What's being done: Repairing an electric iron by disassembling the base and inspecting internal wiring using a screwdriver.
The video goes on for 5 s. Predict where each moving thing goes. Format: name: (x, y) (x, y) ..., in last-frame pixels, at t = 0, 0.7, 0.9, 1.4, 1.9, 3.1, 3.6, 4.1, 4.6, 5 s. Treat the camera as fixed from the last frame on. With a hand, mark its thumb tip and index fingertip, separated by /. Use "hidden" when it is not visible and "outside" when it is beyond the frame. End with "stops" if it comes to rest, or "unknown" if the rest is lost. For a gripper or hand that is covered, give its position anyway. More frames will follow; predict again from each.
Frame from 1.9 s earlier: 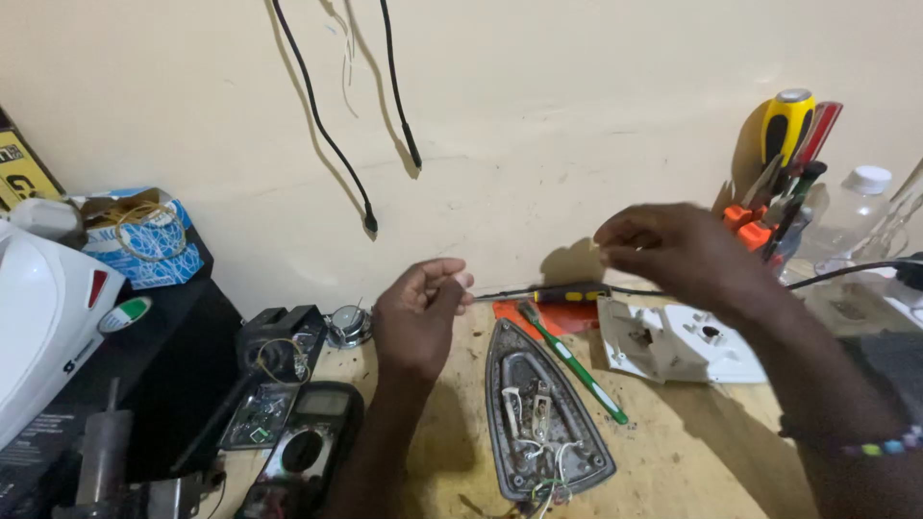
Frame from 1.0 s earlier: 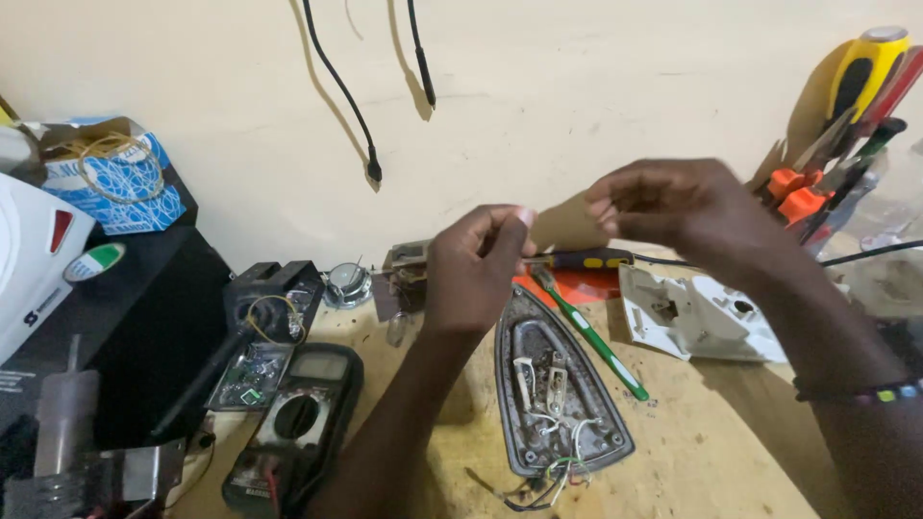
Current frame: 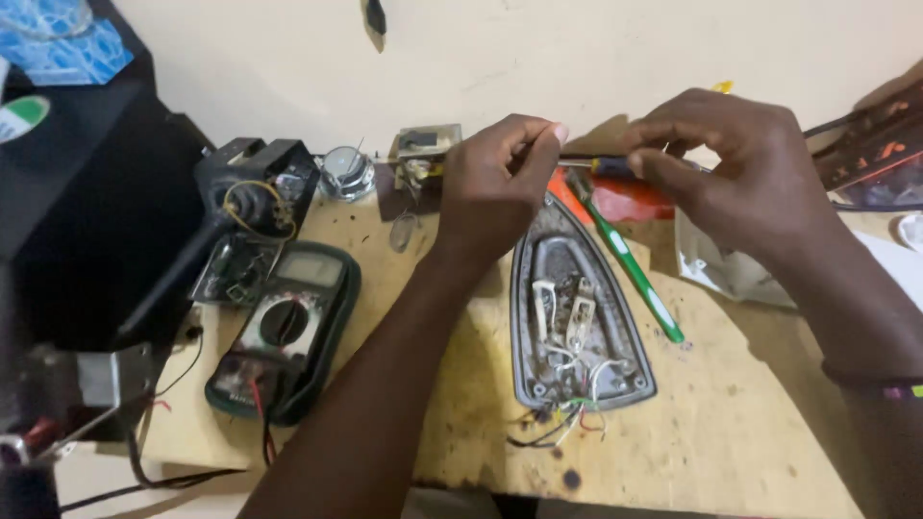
yellow and black screwdriver: outside outside outside outside outside hidden (801, 61) (784, 73) (723, 98) (695, 130)
grey iron soleplate with wiring: (577, 314) (577, 314) (577, 314) (577, 314) (577, 314) (577, 314) (583, 327) (583, 330) (586, 332) (587, 348)
left hand: (558, 133)/(557, 165) (536, 112)/(535, 137) (535, 135)/(548, 148) (541, 168)/(549, 174) (542, 168)/(550, 173) (549, 160)/(543, 199) (592, 214)/(601, 217) (593, 290)/(617, 288) (600, 296)/(622, 291) (614, 310)/(625, 297)
right hand: (633, 153)/(626, 136) (733, 103)/(709, 78) (727, 134)/(694, 117) (707, 169)/(679, 157) (690, 181)/(661, 173) unknown

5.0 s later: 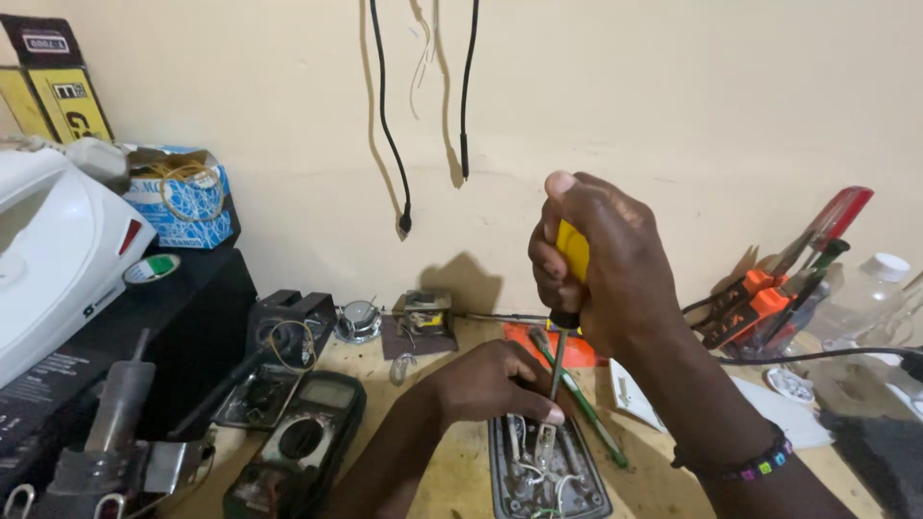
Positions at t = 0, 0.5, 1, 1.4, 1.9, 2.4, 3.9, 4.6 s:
yellow and black screwdriver: (567, 293) (580, 276) (594, 285) (581, 272) (575, 254) (550, 247) (560, 252) (564, 248)
grey iron soleplate with wiring: (542, 451) (538, 434) (537, 444) (538, 440) (532, 406) (526, 398) stops
left hand: (557, 415)/(564, 408) (551, 406)/(564, 404) (557, 405)/(561, 407) (557, 407)/(554, 400) (551, 381)/(544, 373) (547, 366)/(545, 355) (542, 366)/(544, 359) (539, 353)/(542, 354)
right hand: (553, 176)/(558, 229) (564, 186)/(565, 210) (573, 167)/(577, 216) (569, 159)/(565, 187) (583, 136)/(558, 171) (560, 129)/(544, 160) (558, 171)/(542, 176) (607, 157)/(549, 155)

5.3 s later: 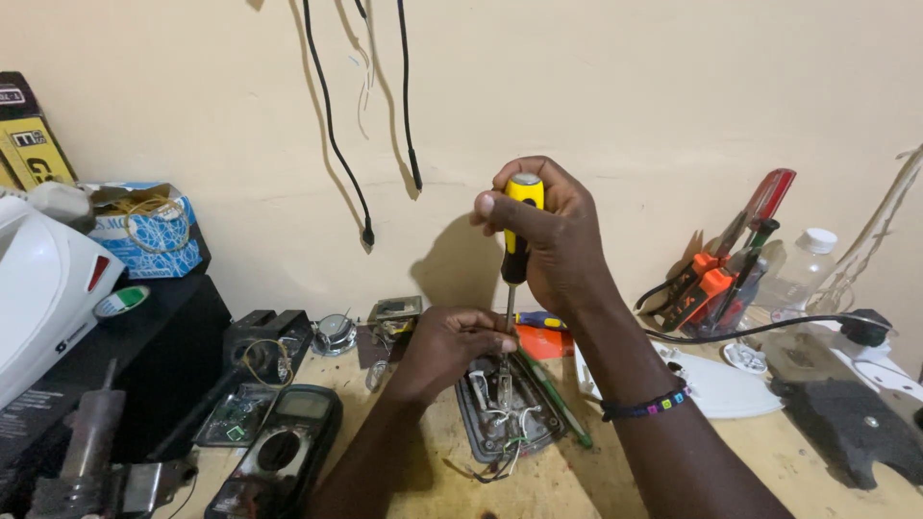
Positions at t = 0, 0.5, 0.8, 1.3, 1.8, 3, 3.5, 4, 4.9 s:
yellow and black screwdriver: (516, 254) (504, 249) (499, 249) (493, 251) (498, 253) (552, 252) (577, 238) (614, 247) (640, 243)
left hand: (517, 344)/(512, 335) (522, 342)/(519, 324) (523, 342)/(515, 332) (523, 340)/(495, 336) (520, 344)/(503, 333) (500, 335)/(503, 335) (506, 361)/(512, 356) (506, 347)/(511, 345) (421, 350)/(435, 363)
right hand: (481, 203)/(492, 181) (474, 205)/(483, 160) (477, 211)/(479, 153) (465, 225)/(484, 153) (458, 248)/(471, 170) (534, 185)/(552, 160) (571, 170)/(590, 150) (616, 182)/(636, 170) (648, 190)/(668, 183)

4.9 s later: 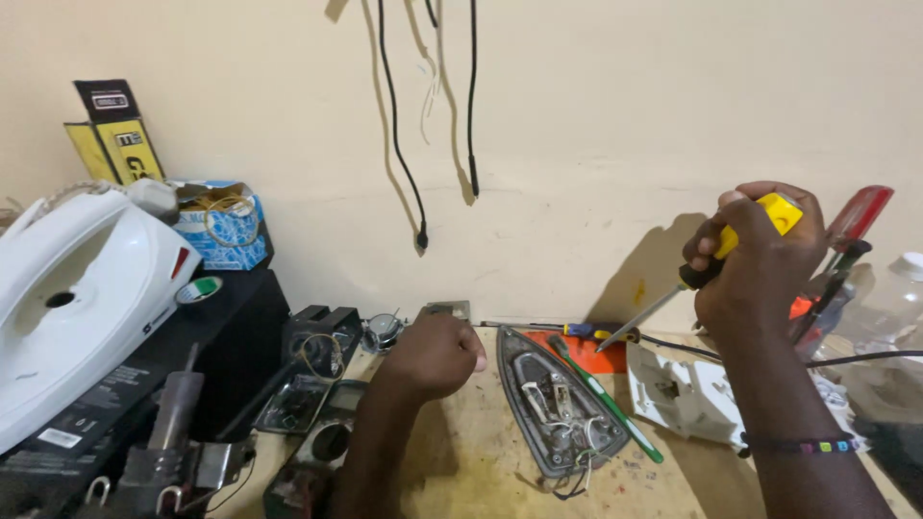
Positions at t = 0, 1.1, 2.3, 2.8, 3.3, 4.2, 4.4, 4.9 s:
yellow and black screwdriver: (712, 261) (627, 260) (562, 282) (540, 280) stops
left hand: (470, 358)/(483, 372) (527, 382)/(539, 373) (522, 394)/(533, 386) (523, 394)/(526, 386) (523, 395)/(526, 390) (527, 402)/(529, 388) (527, 400)/(527, 387) (521, 410)/(527, 392)
right hand: (724, 205)/(749, 199) (640, 169)/(647, 183) (544, 198)/(546, 212) (504, 239)/(514, 226) (522, 206)/(522, 206) (520, 204)/(526, 223) (518, 210)/(528, 233) (524, 210)/(514, 219)

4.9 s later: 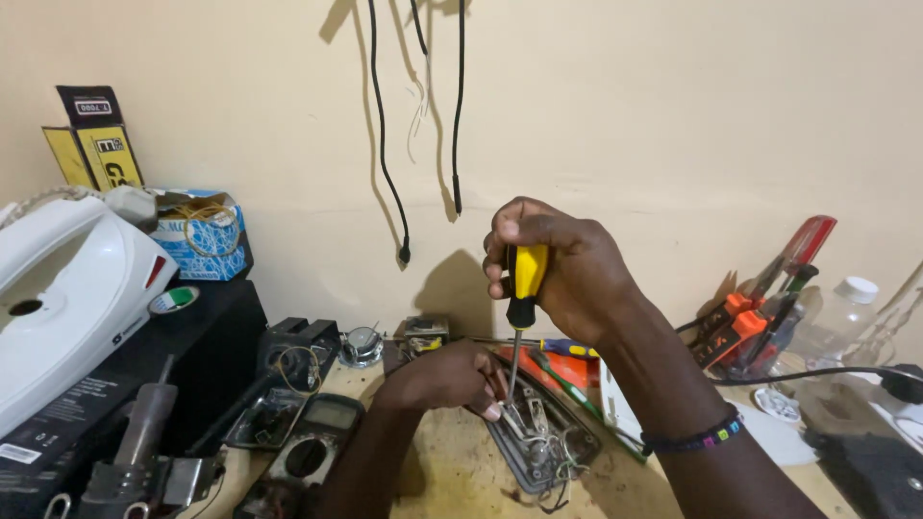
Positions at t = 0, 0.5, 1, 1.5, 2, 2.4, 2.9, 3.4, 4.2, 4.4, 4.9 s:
yellow and black screwdriver: (524, 296) (538, 308) (517, 295) (511, 283) (514, 306) (516, 302) (535, 296) (532, 294) (520, 316) (525, 309) (515, 313)
right hand: (506, 226)/(497, 234) (530, 218)/(543, 272) (498, 206)/(502, 245) (490, 191)/(490, 226) (504, 235)/(508, 265) (506, 216)/(505, 246) (538, 215)/(539, 234) (529, 221)/(523, 237) (519, 236)/(517, 268) (525, 236)/(516, 270) (501, 234)/(510, 271)

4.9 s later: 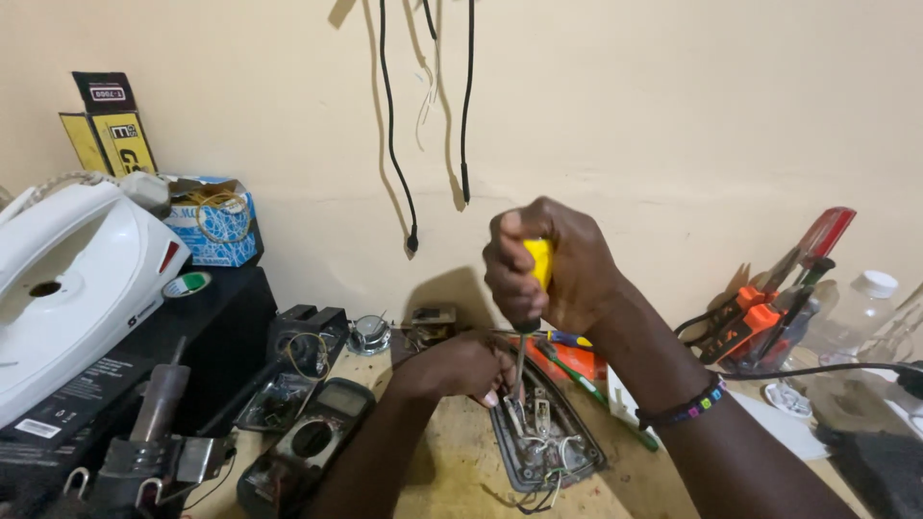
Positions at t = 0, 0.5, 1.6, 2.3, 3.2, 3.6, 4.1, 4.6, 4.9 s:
yellow and black screwdriver: (528, 301) (536, 293) (537, 306) (553, 289) (520, 294) (525, 293) (526, 290) (537, 294) (533, 300)
right hand: (515, 222)/(524, 260) (531, 200)/(530, 238) (527, 195)/(526, 250) (539, 205)/(544, 222) (516, 222)/(491, 228) (534, 225)/(510, 233) (531, 211)/(510, 225) (538, 191)/(526, 223) (526, 206)/(516, 247)

